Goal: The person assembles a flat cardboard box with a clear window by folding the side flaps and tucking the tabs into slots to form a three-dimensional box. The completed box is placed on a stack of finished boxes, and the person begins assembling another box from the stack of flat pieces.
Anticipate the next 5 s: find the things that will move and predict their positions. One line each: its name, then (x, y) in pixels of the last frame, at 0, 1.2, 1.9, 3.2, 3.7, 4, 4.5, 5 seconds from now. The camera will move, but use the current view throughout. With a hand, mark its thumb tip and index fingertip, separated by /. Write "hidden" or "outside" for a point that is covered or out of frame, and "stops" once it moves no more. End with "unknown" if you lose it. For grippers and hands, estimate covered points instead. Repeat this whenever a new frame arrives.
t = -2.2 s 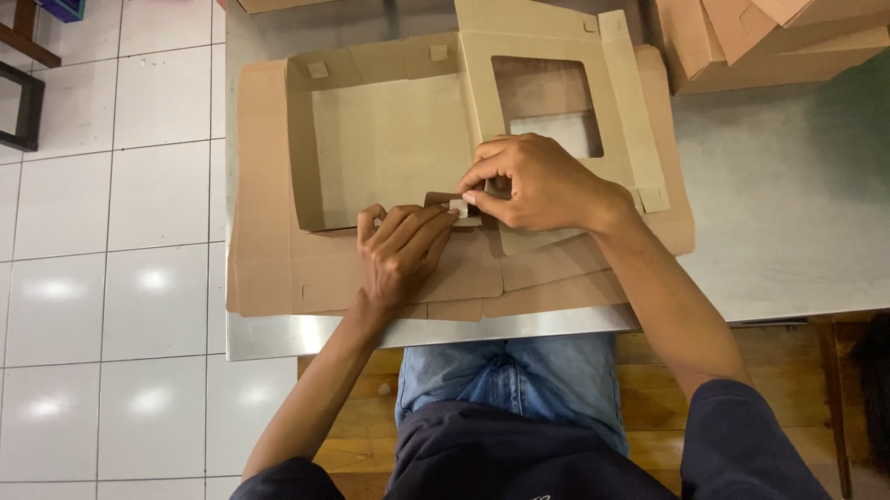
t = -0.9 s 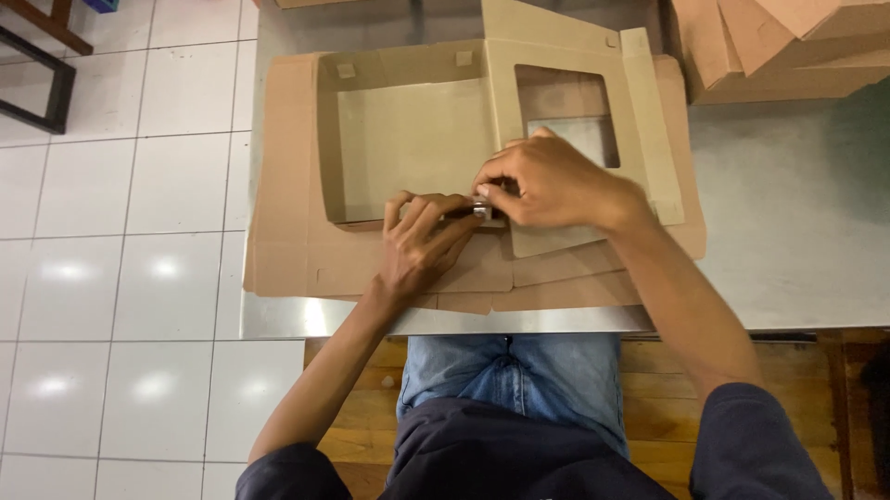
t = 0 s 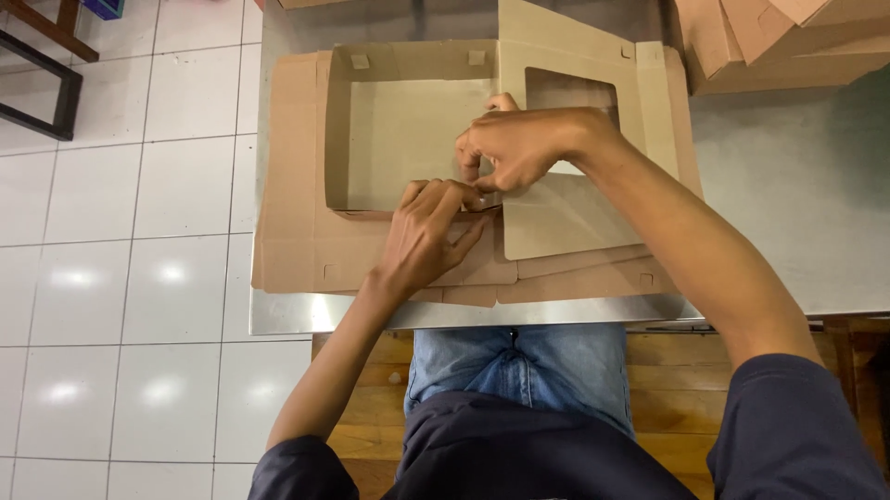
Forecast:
cardboard box with clear window: (494, 132) (496, 148) (491, 148) (534, 76) (512, 76) (501, 67) (481, 101) (485, 104)
left hand: (481, 215)/(474, 208) (427, 252)/(439, 246) (588, 313)/(580, 228) (602, 93)/(593, 95) (570, 101)/(579, 77) (575, 101)/(571, 92) (589, 115)/(583, 114) (581, 120)/(576, 115)
right hand: (479, 190)/(489, 197) (538, 228)/(525, 250) (592, 121)/(602, 98) (661, 72)/(656, 45) (627, 86)/(624, 82) (623, 89)/(619, 84) (619, 99)/(618, 99) (612, 92)/(612, 90)

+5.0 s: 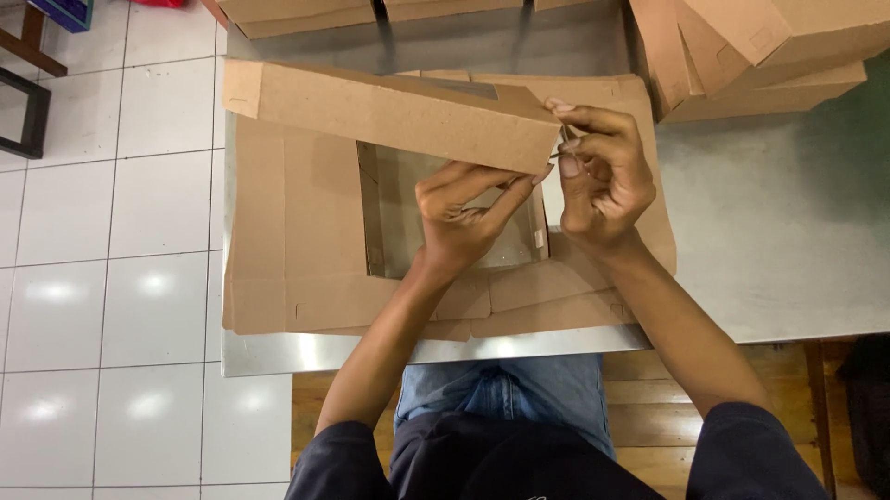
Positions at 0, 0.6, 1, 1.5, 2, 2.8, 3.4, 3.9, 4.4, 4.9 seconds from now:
cardboard box with clear window: (438, 160) (436, 152) (432, 148) (424, 156) (426, 164) (438, 145) (438, 141) (436, 135) (431, 128) (481, 129)
left hand: (535, 173)/(528, 171) (539, 172)/(529, 170) (535, 169)/(530, 167) (528, 169)/(520, 162) (522, 160)/(513, 152) (524, 154)/(511, 153) (542, 168)/(531, 157) (542, 164)/(531, 165) (530, 160)/(528, 164) (400, 176)/(374, 178)
right hand: (562, 152)/(563, 145) (572, 146)/(568, 140) (555, 149)/(555, 147) (540, 157)/(538, 142) (540, 159)/(553, 165) (541, 156)/(555, 140) (537, 152)/(542, 151) (529, 156)/(547, 148) (527, 145)/(548, 142) (645, 9)/(655, 5)

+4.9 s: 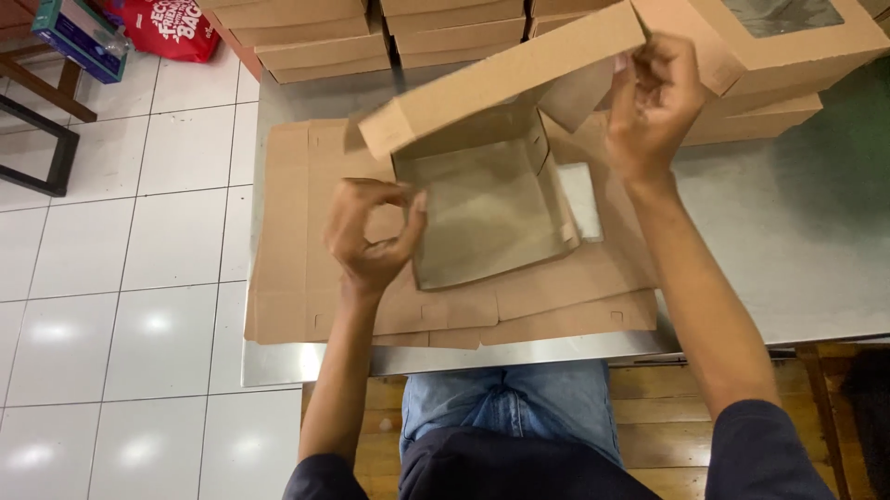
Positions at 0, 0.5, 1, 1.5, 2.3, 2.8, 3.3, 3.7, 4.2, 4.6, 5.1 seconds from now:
cardboard box with clear window: (489, 153) (492, 150) (514, 131) (548, 115) (544, 118) (556, 108) (563, 96) (553, 103) (551, 109) (547, 112) (550, 118)
left hand: (422, 188)/(401, 189) (400, 176)/(404, 176) (463, 181)/(474, 180) (528, 171)/(528, 162) (530, 167)/(534, 159) (528, 166)/(532, 157) (544, 157)/(551, 148) (527, 173)/(535, 172) (516, 175)/(524, 179) (515, 171)/(513, 187) (497, 167)/(493, 165)
right hand: (621, 53)/(629, 51) (542, 47)/(556, 22) (530, 170)/(530, 154) (554, 158)/(555, 151) (556, 163)/(563, 156) (549, 166)/(559, 161) (558, 157)/(561, 157) (543, 169)/(550, 166) (537, 176)/(540, 169) (539, 183)/(531, 171) (511, 182)/(504, 170)

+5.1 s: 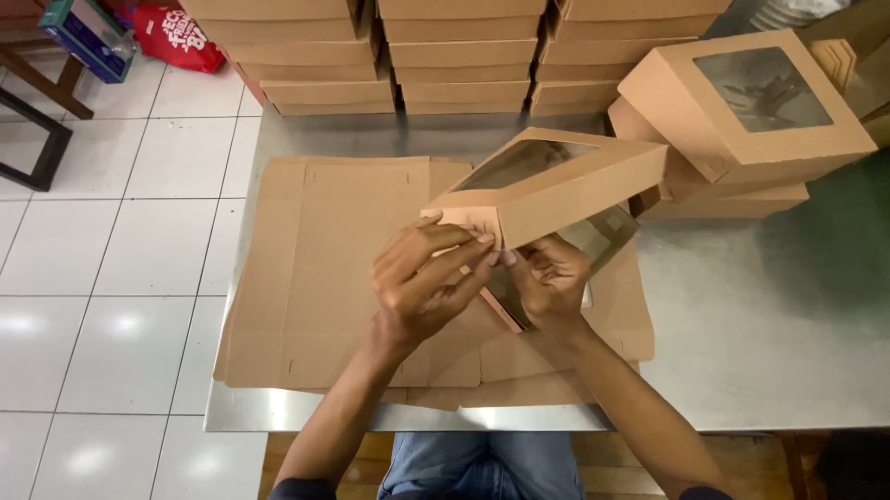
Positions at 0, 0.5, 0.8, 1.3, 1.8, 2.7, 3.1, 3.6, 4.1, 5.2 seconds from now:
cardboard box with clear window: (549, 201) (541, 204) (539, 206) (523, 218) (504, 204) (499, 211) (510, 201) (507, 195) (496, 202) (495, 194)
left hand: (493, 248)/(489, 247) (454, 228)/(467, 209) (442, 220)/(454, 206) (414, 209)/(431, 194) (426, 234)/(428, 172) (442, 271)/(402, 200) (449, 253)/(433, 227) (456, 289)/(447, 206) (519, 293)/(528, 245) (423, 265)/(414, 242)
right hand: (506, 254)/(500, 241) (477, 235)/(479, 223) (467, 238)/(465, 227) (451, 267)/(443, 247) (606, 254)/(644, 186) (552, 288)/(578, 222) (553, 276)/(582, 223) (555, 278)/(572, 230) (563, 275)/(573, 230) (470, 270)/(459, 231)

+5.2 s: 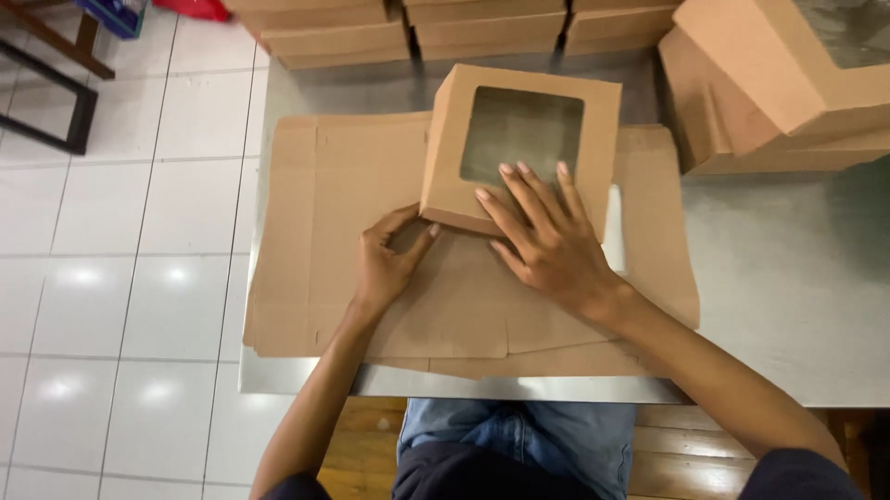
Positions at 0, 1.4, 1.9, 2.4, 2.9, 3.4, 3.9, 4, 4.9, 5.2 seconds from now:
cardboard box with clear window: (521, 150) (629, 105) outside outside outside stops
cardboard box with clear window: (807, 56) (807, 56) (807, 56) (807, 56) (716, 114) (733, 108) (732, 108) (733, 106) (726, 111) (730, 114)
left hand: (442, 232)/(432, 207) (563, 234)/(514, 151) outside (825, 121)/(793, 29) (770, 144)/(762, 104) (751, 140)/(762, 124) (757, 137)/(768, 116) (764, 133)/(775, 117) (745, 149)/(739, 142) (722, 156)/(746, 94)
right hand: (492, 238)/(480, 197) (767, 189)/(884, 104) outside outside (783, 134)/(805, 138) (763, 119)/(784, 142) (767, 132)/(760, 133) (768, 136)/(767, 138) (742, 141)/(740, 146) (757, 141)/(766, 148)

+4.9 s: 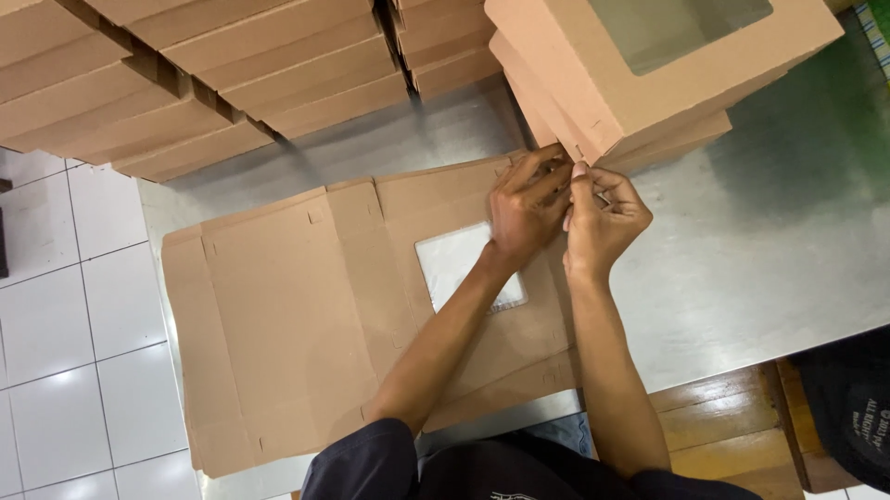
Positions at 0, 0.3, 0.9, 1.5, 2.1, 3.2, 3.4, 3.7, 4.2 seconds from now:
cardboard box with clear window: (656, 49) (656, 49) (667, 47) (669, 55) (639, 67) stops
flat cardboard box blank with window: (375, 306) (375, 306) (375, 306) (375, 306) (375, 306) (375, 306) (375, 306) (366, 322) (350, 327)
cardboard box with clear window: (570, 128) (573, 132) (648, 148) (654, 150) (615, 152) stops
left hand: (581, 177)/(574, 172) (565, 187)/(560, 137) (668, 181)/(628, 105) (598, 183)/(568, 102) (384, 339)/(342, 288) (405, 455)/(374, 371) (402, 455)/(378, 384) (381, 422)/(383, 412) (334, 430)/(333, 423)
right hand: (578, 169)/(579, 173) (590, 167)/(600, 171) (836, 65)/(831, 33) (806, 129)/(846, 96) (404, 317)/(391, 279) (405, 367)/(401, 317) (408, 365)/(404, 321) (419, 450)/(405, 385) (450, 402)/(414, 372)

